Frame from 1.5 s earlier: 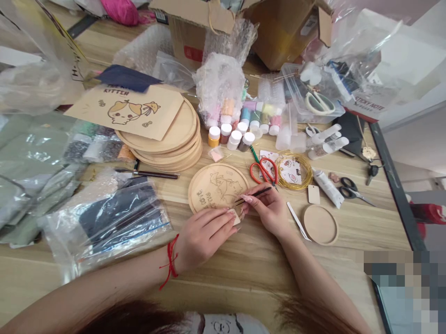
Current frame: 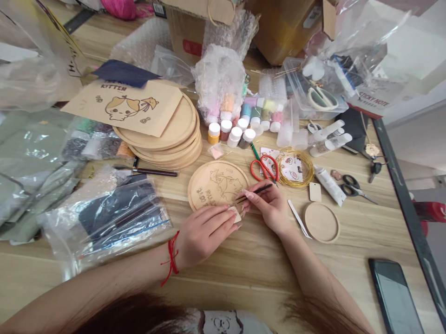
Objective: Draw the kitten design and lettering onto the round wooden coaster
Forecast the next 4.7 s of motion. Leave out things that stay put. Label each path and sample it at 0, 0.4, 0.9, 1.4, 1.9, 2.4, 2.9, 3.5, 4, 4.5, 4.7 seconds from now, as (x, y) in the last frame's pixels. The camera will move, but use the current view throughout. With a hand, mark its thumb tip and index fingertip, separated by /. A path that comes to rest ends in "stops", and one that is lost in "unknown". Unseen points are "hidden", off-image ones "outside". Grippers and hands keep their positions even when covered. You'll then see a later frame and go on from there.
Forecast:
black tweezers: (254, 193) (255, 194) (250, 193) (246, 193) (245, 194) (246, 196) stops
right hand: (247, 193)/(252, 194) (248, 196)/(253, 196) (242, 197)/(244, 195) (244, 197)/(240, 197) (244, 198)/(239, 199) (246, 200)/(242, 200) (244, 198)/(239, 200) (243, 197)/(237, 201) (243, 199)/(239, 200) stops

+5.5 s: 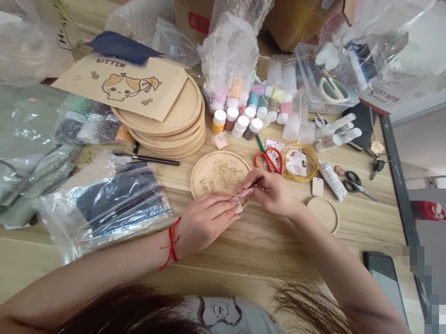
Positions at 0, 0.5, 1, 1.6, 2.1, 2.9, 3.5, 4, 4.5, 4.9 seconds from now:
black tweezers: (247, 187) (247, 189) (251, 189) (250, 191) (251, 190) (250, 190) (250, 192) (250, 194) (252, 194) (254, 196)

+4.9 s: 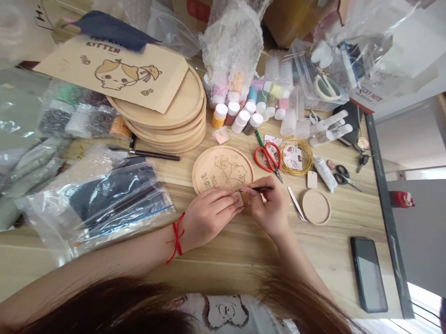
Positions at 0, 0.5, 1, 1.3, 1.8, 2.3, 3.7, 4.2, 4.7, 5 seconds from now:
black tweezers: (256, 189) (259, 190) (259, 190) (259, 190) (259, 190) (258, 190) (258, 191) (256, 197) (282, 196) (275, 190)
small wooden tag: (237, 199) (238, 198) (238, 198) (237, 199) (237, 198) (237, 197) (237, 197) (238, 197) (238, 195) (215, 174)
left hand: (241, 210)/(243, 206) (239, 211)/(244, 206) (239, 210)/(244, 204) (240, 210)/(244, 205) (239, 211)/(245, 205) (236, 210)/(243, 205) (238, 209)/(243, 204) (238, 210)/(244, 204) (237, 207)/(246, 199) (218, 179)/(218, 171)
right hand: (249, 189)/(251, 190) (252, 190)/(257, 190) (252, 190)/(255, 190) (251, 189)/(254, 189) (250, 190)/(253, 190) (251, 190)/(253, 189) (251, 190)/(254, 190) (250, 193)/(250, 195) (272, 188)/(277, 194) (275, 182)/(272, 186)

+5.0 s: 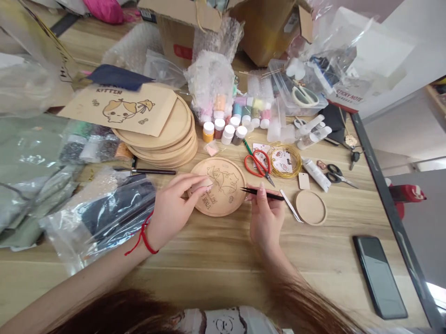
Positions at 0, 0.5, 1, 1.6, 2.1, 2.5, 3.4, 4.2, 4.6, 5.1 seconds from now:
black tweezers: (263, 194) (252, 178) (251, 172) (248, 173) (257, 178) (250, 182) (247, 183) (250, 187) stops
small wooden tag: (205, 184) (207, 212) (235, 198) (234, 194) stops
left hand: (208, 188)/(208, 181) (208, 216)/(206, 205) (238, 209)/(243, 205) (235, 205)/(242, 199) stops
right hand: (260, 187)/(260, 190) (248, 171)/(248, 177) (249, 167)/(250, 172) (244, 168)/(246, 174) (248, 179)/(251, 178) (244, 184)/(245, 183) (244, 184)/(244, 183) (246, 187)/(248, 187) stops

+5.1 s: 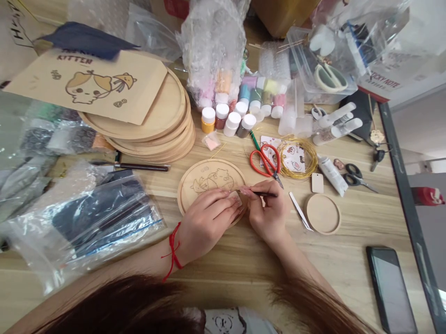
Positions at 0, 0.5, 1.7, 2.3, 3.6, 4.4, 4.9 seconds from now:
round wooden coaster with kitten drawing: (212, 191) (212, 191) (212, 191) (212, 191) (214, 203) stops
black tweezers: (256, 193) (259, 193) (259, 192) (258, 193) (258, 174) (255, 173) (255, 172)
small wooden tag: (235, 199) (235, 199) (235, 199) (235, 199) (207, 228) (227, 188) (225, 186)
left hand: (239, 214)/(243, 207) (238, 213)/(244, 207) (239, 213)/(243, 207) (238, 214)/(243, 206) (204, 240)/(214, 231) (226, 199)/(235, 196) (236, 219)/(236, 194)
right hand: (250, 192)/(253, 193) (251, 191)/(255, 192) (251, 190)/(255, 191) (250, 190)/(254, 192) (256, 167)/(259, 175) (253, 168)/(256, 175) (252, 167)/(256, 175)

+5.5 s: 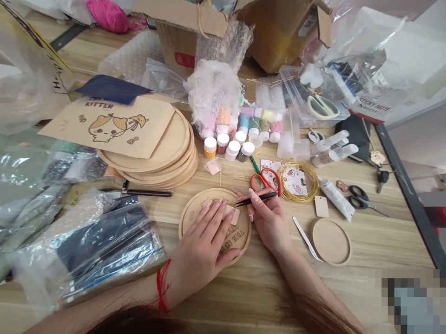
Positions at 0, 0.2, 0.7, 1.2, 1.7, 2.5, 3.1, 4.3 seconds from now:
black tweezers: (256, 199) (255, 198) (256, 197) (247, 196) (246, 197) (247, 198) stops
left hand: (240, 249)/(236, 214) (240, 248)/(236, 213) (243, 256)/(233, 212) (243, 257)/(233, 213) (244, 257)/(233, 213) (242, 256)/(234, 213) stops
right hand: (252, 194)/(255, 200) (251, 195)/(255, 200) (248, 198)/(251, 197) (241, 199)/(242, 198) (241, 199)/(240, 200) stops

